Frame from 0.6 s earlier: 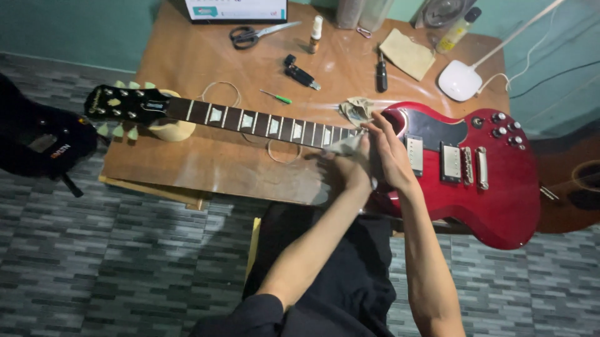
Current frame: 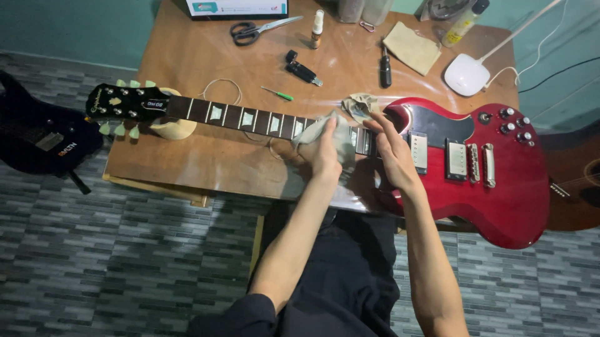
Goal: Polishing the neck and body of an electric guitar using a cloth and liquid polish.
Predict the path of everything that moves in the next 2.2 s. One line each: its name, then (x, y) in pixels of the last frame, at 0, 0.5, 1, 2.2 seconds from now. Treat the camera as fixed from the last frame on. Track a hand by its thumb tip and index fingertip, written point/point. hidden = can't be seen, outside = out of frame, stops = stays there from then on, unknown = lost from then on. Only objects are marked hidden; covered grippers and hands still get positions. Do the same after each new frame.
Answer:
light gray polishing cloth: (324, 137) (295, 129) (262, 132) (204, 117)
left hand: (341, 106)/(311, 128) (300, 107)/(287, 116) (256, 102)/(246, 120) (181, 90)/(183, 104)
right hand: (380, 134)/(370, 111) (374, 134)/(366, 113) (371, 137)/(363, 118) (370, 138)/(358, 124)

